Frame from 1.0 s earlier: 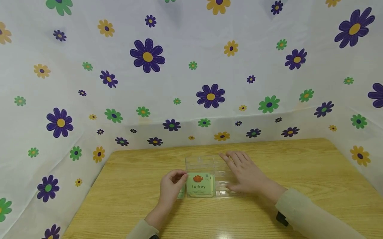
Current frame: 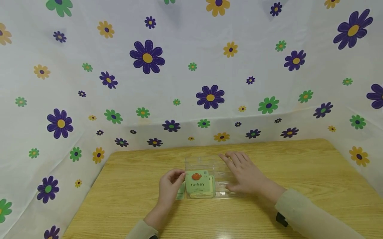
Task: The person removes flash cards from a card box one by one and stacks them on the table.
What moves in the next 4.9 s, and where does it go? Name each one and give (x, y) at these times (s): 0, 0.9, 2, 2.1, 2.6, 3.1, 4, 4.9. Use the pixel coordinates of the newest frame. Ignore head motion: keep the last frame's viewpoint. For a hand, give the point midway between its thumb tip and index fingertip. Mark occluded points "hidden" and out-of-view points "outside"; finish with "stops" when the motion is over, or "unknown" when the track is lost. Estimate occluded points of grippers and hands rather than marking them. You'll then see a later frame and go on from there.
green turkey flash card: (197, 181) (195, 180) (190, 179) (189, 178) (185, 178) (180, 178) (175, 181) (173, 183)
left hand: (180, 170) (178, 168) (173, 166) (172, 166) (169, 166) (165, 166) (160, 168) (159, 170)

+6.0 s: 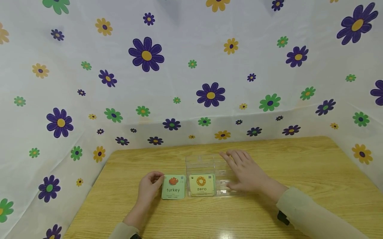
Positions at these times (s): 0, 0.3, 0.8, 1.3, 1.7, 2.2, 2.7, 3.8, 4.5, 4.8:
left hand: (160, 172) (160, 173) (160, 173) (160, 174) (160, 174) (160, 173) (160, 172) (166, 169) (172, 170) (174, 170)

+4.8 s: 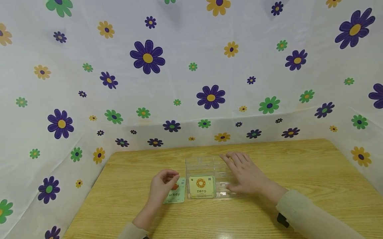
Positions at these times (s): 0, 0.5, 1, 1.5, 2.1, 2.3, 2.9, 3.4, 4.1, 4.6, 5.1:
left hand: (174, 172) (177, 173) (180, 174) (181, 174) (184, 174) (184, 174) (186, 175) (186, 175) (185, 174) (184, 173) (182, 172)

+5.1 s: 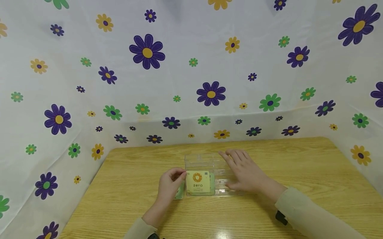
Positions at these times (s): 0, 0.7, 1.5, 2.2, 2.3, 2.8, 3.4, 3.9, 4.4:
yellow zero flash card: (198, 182) (197, 180) (196, 179) (195, 177) (194, 177) (192, 177) (187, 177) (184, 177) (180, 178)
left hand: (181, 170) (180, 168) (179, 166) (177, 165) (177, 165) (175, 165) (171, 165) (168, 165) (164, 166)

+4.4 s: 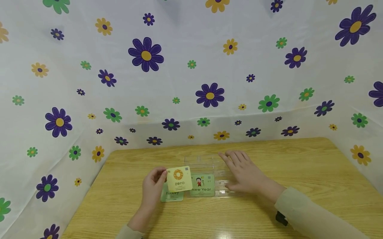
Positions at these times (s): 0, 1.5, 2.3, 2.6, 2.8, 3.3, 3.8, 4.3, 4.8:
yellow zero flash card: (180, 179) (171, 186) (172, 187) (172, 187) (172, 188) (171, 187) (176, 192) stops
left hand: (163, 167) (157, 172) (158, 174) (159, 174) (159, 174) (158, 175) (158, 175) (158, 173) (161, 171)

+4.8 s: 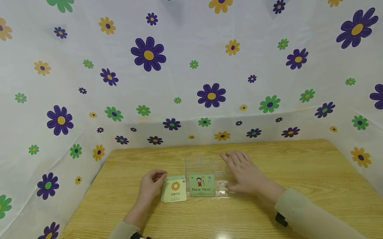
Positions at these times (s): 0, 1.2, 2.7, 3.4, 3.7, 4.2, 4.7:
left hand: (162, 171) (171, 170) (181, 172) (183, 172) stops

